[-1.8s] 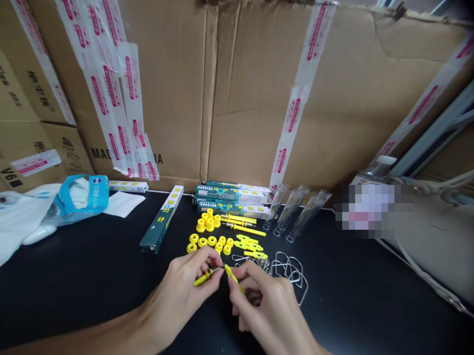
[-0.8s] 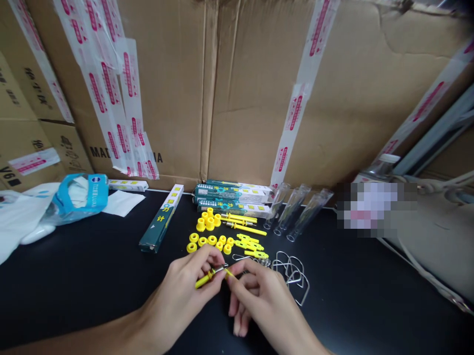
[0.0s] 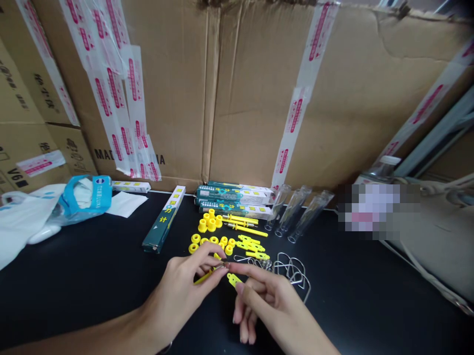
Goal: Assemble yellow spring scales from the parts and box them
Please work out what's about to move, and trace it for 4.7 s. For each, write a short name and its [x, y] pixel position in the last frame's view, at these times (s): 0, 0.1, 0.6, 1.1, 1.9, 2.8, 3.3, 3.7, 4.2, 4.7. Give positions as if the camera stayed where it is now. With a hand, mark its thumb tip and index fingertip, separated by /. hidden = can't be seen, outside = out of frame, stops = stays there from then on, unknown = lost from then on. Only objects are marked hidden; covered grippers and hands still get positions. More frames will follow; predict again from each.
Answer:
flat yellow slotted adjuster piece: [236, 282] [236, 282] [233, 285] [239, 270] [235, 272] [235, 276] [235, 271] stops
right hand: [230, 277]/[220, 270] [230, 277]/[220, 269] [226, 286]/[218, 267] [236, 275]/[231, 277] [233, 274]/[221, 269] [234, 276]/[219, 267] [234, 274]/[227, 270] [235, 275]/[230, 279] [233, 271]/[229, 276] [232, 270]/[231, 278]

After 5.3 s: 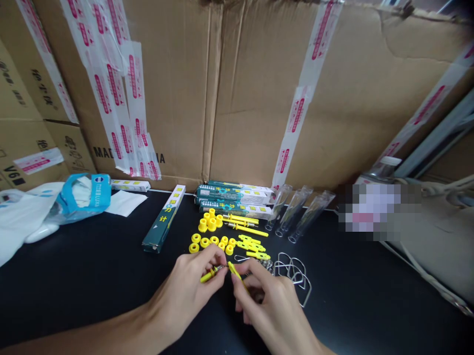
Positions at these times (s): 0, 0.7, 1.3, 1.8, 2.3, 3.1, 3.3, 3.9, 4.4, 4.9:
yellow scale rod with spring and hook: [205, 278] [206, 277] [207, 276] [213, 272] hidden hidden hidden hidden hidden hidden
left hand: [223, 267]/[226, 270] [223, 268]/[224, 271] [221, 267]/[225, 270] [219, 269]/[225, 270] [217, 268]/[227, 271] [215, 270]/[226, 275] [214, 271]/[225, 275] [208, 274]/[227, 279] [211, 269]/[226, 279] [215, 274]/[227, 285]
right hand: [231, 271]/[229, 282] [230, 274]/[231, 283] [229, 275]/[230, 284] [228, 276]/[231, 284] [229, 277]/[233, 280] [224, 272]/[235, 278] [225, 266]/[233, 277] [226, 262]/[233, 276] [228, 260]/[234, 274] [222, 269]/[228, 283]

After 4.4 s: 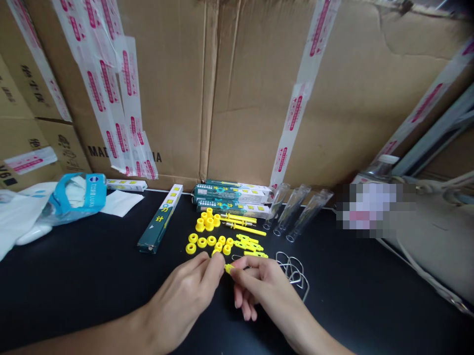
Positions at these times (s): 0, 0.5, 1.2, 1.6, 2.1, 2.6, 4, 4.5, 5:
yellow scale rod with spring and hook: hidden hidden [199, 277] [189, 292] [189, 296] [194, 296] [179, 324] [180, 329] [190, 327]
flat yellow slotted adjuster piece: [230, 268] [231, 273] [228, 272] [228, 277] [238, 273] [243, 263] [225, 262] [229, 274] [235, 269]
left hand: [208, 270]/[223, 279] [212, 275]/[224, 285] [225, 263]/[208, 269] [229, 258]/[206, 263] [229, 259]/[208, 270] [233, 260]/[236, 290] [234, 261]/[237, 276] [241, 271]/[241, 282] [244, 268]/[246, 276]
right hand: [224, 260]/[231, 274] [218, 270]/[225, 284] [228, 271]/[224, 280] [224, 285]/[220, 283] [230, 273]/[227, 283] [236, 264]/[236, 252] [265, 266]/[269, 259] [260, 265]/[269, 262] [261, 259]/[261, 260]

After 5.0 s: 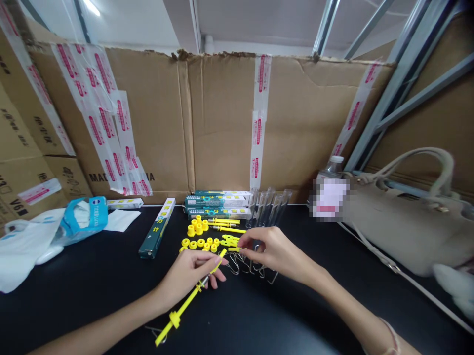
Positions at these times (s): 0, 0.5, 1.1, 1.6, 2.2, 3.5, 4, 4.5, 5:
yellow scale rod with spring and hook: [184, 307] [188, 308] [187, 309] [186, 304] [184, 303] [192, 311] [189, 269] [193, 265] [189, 267]
flat yellow slotted adjuster piece: [218, 261] [220, 258] [220, 261] [212, 252] [208, 247] [217, 254] [194, 218] [178, 206] [177, 213]
clear plastic scale tube: [274, 213] [274, 213] [274, 213] [274, 213] [273, 214] [234, 225] [191, 195] [168, 178] [167, 186]
left hand: [224, 258]/[229, 267] [224, 264]/[229, 271] [225, 268]/[225, 280] [217, 250]/[224, 258] [211, 245]/[219, 252] [222, 261]/[219, 269] [201, 224]/[201, 218] [184, 209]/[188, 202] [185, 216]/[186, 209]
right hand: [239, 251]/[240, 252] [226, 249]/[223, 244] [218, 265]/[217, 248] [272, 207]/[273, 201] [268, 211]/[275, 215] [229, 239]/[224, 237] [186, 315]/[189, 268] [192, 300]/[193, 287] [197, 297]/[194, 286]

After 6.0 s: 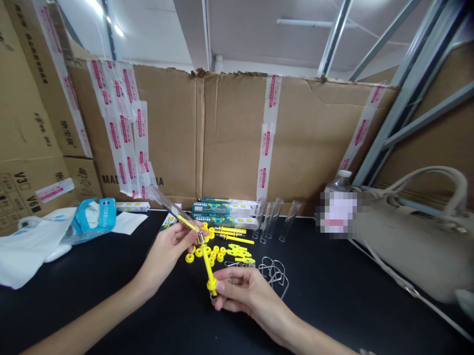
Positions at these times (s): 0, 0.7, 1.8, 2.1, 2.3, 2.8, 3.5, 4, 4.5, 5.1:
yellow scale rod with spring and hook: [209, 269] [211, 263] [208, 260] [208, 260] [211, 259] [211, 258] [207, 264] stops
flat yellow slotted adjuster piece: [188, 224] [194, 224] [182, 218] [185, 218] [193, 215] [188, 216] [168, 251] [180, 238] stops
clear plastic scale tube: [173, 209] [190, 215] [190, 228] [194, 233] [201, 238] [201, 240] [190, 258] [198, 253] stops
left hand: [205, 228]/[204, 226] [210, 240]/[212, 240] [214, 259]/[214, 258] [216, 261]/[215, 259] [222, 271]/[222, 267] [221, 262]/[227, 267] [227, 270]/[220, 243] [216, 257]/[207, 248] [219, 262]/[211, 256] [220, 264]/[213, 256]
right hand: [215, 285]/[211, 280] [220, 281]/[215, 270] [214, 284]/[213, 290] [217, 278]/[213, 295] [218, 277]/[214, 294] [219, 273]/[216, 291] [220, 269]/[206, 271] [217, 276]/[214, 284] [216, 273]/[217, 291] [217, 273]/[207, 280]

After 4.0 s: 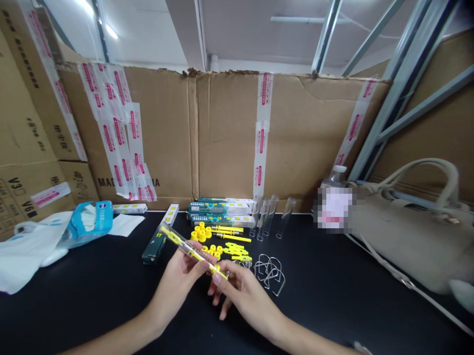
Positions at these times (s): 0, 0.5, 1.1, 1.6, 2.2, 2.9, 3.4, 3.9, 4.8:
yellow scale rod with spring and hook: [208, 265] [205, 264] [206, 265] [211, 267] [208, 269] [206, 263] [205, 260] [206, 263] [221, 280]
flat yellow slotted adjuster piece: [174, 239] [176, 240] [175, 238] [179, 236] [181, 229] [176, 223] [191, 217] [186, 223] [242, 240]
clear plastic scale tube: [193, 252] [192, 252] [190, 250] [185, 241] [178, 225] [173, 220] [198, 243] [198, 247] [228, 267]
left hand: [210, 256]/[203, 248] [213, 261]/[206, 255] [214, 263]/[208, 255] [205, 252]/[202, 244] [196, 236]/[194, 225] [192, 230]/[189, 217] [214, 259]/[215, 248] [216, 262]/[219, 248] [230, 294]/[230, 293]
right hand: [211, 275]/[210, 283] [210, 272]/[212, 290] [212, 271]/[203, 280] [206, 281]/[214, 269] [205, 289]/[215, 274] [209, 274]/[213, 290] [206, 285]/[211, 296] [202, 296]/[222, 299] [242, 241]/[238, 224]

